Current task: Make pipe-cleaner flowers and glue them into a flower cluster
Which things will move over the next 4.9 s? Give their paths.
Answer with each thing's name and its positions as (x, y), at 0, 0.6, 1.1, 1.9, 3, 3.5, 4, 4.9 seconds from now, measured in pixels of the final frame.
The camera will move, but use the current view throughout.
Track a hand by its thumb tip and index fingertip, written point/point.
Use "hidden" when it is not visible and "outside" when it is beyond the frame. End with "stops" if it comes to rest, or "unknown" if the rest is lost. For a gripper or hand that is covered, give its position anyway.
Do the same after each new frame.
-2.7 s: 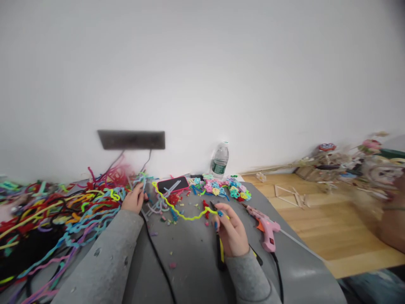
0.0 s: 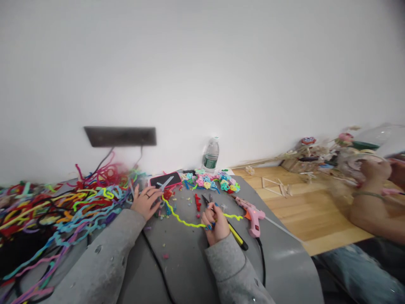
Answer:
long neon yellow pipe cleaner: (193, 225) (185, 231) (185, 230) (173, 212) (202, 204) (200, 203) (202, 206) (200, 210)
left hand: (158, 199)/(163, 192) (150, 200)/(155, 192) (147, 193)/(151, 189) (137, 188)/(135, 191) (177, 222)/(173, 232) (178, 231)/(176, 232) (164, 213)/(167, 215) (161, 208)/(155, 206)
right hand: (213, 203)/(208, 209) (201, 204)/(186, 219) (205, 202)/(196, 204) (192, 223)/(180, 212) (194, 209)/(191, 222) (196, 208)/(198, 223) (198, 205)/(196, 220) (201, 204)/(199, 217)

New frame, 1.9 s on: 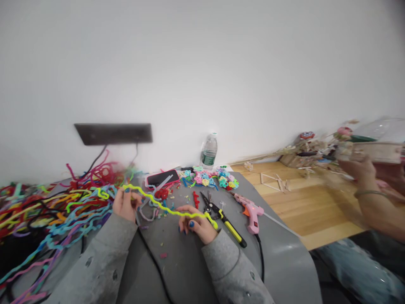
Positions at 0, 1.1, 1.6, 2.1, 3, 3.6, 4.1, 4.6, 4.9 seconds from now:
long neon yellow pipe cleaner: (170, 211) (200, 202) (198, 201) (200, 204) (198, 208) (198, 205) (187, 207) (179, 205) (180, 215)
left hand: (132, 188)/(131, 191) (174, 221)/(171, 231) (176, 230)/(174, 231) (161, 213)/(164, 214) (158, 208)/(152, 205) (160, 222)/(160, 214) (140, 199)/(135, 191) (128, 192)/(123, 188) (122, 192)/(120, 188)
right hand: (189, 223)/(177, 211) (192, 208)/(189, 221) (194, 207)/(196, 222) (195, 204)/(194, 218) (198, 203)/(197, 215) (203, 198)/(202, 210) (203, 200)/(197, 207) (199, 203)/(194, 207) (197, 207)/(195, 225)

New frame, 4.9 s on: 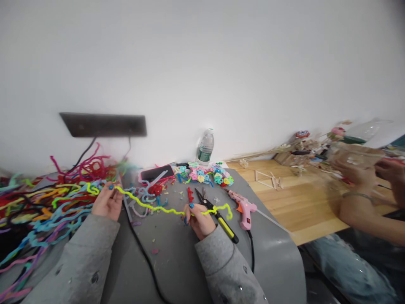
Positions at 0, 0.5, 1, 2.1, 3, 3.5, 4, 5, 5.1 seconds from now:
long neon yellow pipe cleaner: (173, 211) (169, 214) (163, 214) (154, 204) (150, 211) (137, 209) (143, 246) (126, 216) (125, 214)
left hand: (112, 188)/(110, 184) (112, 186)/(117, 187) (106, 187)/(101, 204) (78, 186)/(90, 183) (113, 187)/(106, 202) (104, 186)/(101, 202) (135, 199)/(143, 200) (145, 216)/(156, 201) (141, 212)/(155, 200)
right hand: (190, 204)/(187, 221) (183, 207)/(176, 221) (193, 204)/(197, 225) (188, 204)/(178, 208) (187, 207)/(191, 224) (187, 207)/(177, 211) (189, 202)/(177, 205) (183, 205)/(176, 196) (184, 205)/(178, 194)

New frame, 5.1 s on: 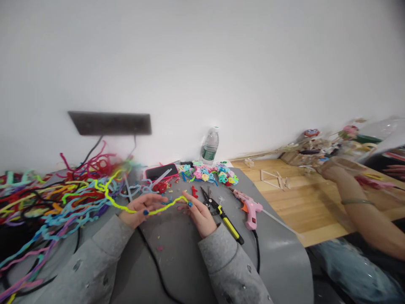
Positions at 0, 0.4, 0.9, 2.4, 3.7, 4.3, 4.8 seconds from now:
long neon yellow pipe cleaner: (131, 211) (132, 212) (132, 209) (141, 201) (126, 191) (127, 192) (138, 197)
short neon yellow pipe cleaner piece: hidden hidden hidden hidden (188, 197) (188, 194) (188, 185)
left hand: (147, 209)/(160, 198) (154, 213)/(158, 198) (155, 209)/(156, 199) (132, 186)/(131, 197) (127, 184)/(126, 195) (129, 185)/(127, 195) (140, 193)/(137, 201)
right hand: (189, 203)/(182, 193) (193, 200)/(187, 190) (193, 201)/(185, 192) (185, 205)/(187, 215) (189, 205)/(183, 207) (191, 202)/(187, 206) (187, 203)/(184, 201)

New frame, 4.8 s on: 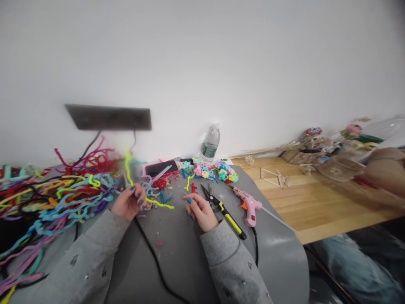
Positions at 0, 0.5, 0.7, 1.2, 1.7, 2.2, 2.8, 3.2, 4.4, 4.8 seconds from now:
long neon yellow pipe cleaner: (137, 193) (144, 193) (143, 194) (144, 195) (142, 195) (141, 195) (147, 194) (149, 196) (153, 199) (150, 199)
left hand: (139, 189)/(136, 197) (147, 194)/(146, 204) (146, 194)/(146, 205) (145, 193)/(146, 205) (144, 192)/(144, 204) (144, 192)/(143, 204) (144, 189)/(145, 190) (143, 190)/(145, 187) (144, 193)/(143, 200) (140, 192)/(138, 200)
right hand: (187, 200)/(183, 198) (175, 217)/(178, 217) (177, 214)/(181, 217) (182, 207)/(182, 210) (182, 210)/(184, 212) (185, 206)/(187, 211) (188, 208)/(192, 216) (192, 204)/(194, 212) (199, 200)/(201, 207) (188, 207)/(193, 214)

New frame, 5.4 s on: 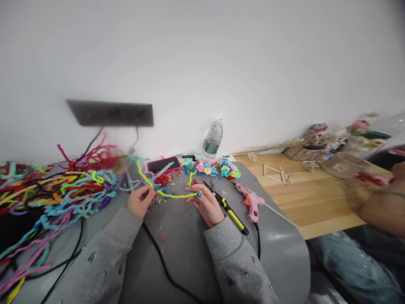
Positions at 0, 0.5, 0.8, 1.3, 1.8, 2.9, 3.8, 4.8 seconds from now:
long neon yellow pipe cleaner: (157, 191) (173, 195) (173, 196) (172, 196) (163, 200) (152, 208) (153, 207) (152, 186)
left hand: (157, 190)/(155, 196) (179, 198)/(173, 207) (181, 197)/(173, 208) (181, 200)/(176, 211) (182, 202)/(180, 210) (180, 203)/(182, 207) (180, 204)/(183, 201) (131, 179)/(135, 184)
right hand: (198, 193)/(193, 190) (185, 204)/(183, 207) (186, 207)/(186, 206) (186, 206)/(187, 207) (185, 206)/(187, 206) (182, 207)/(186, 203) (184, 203)/(187, 203) (197, 194)/(197, 188)

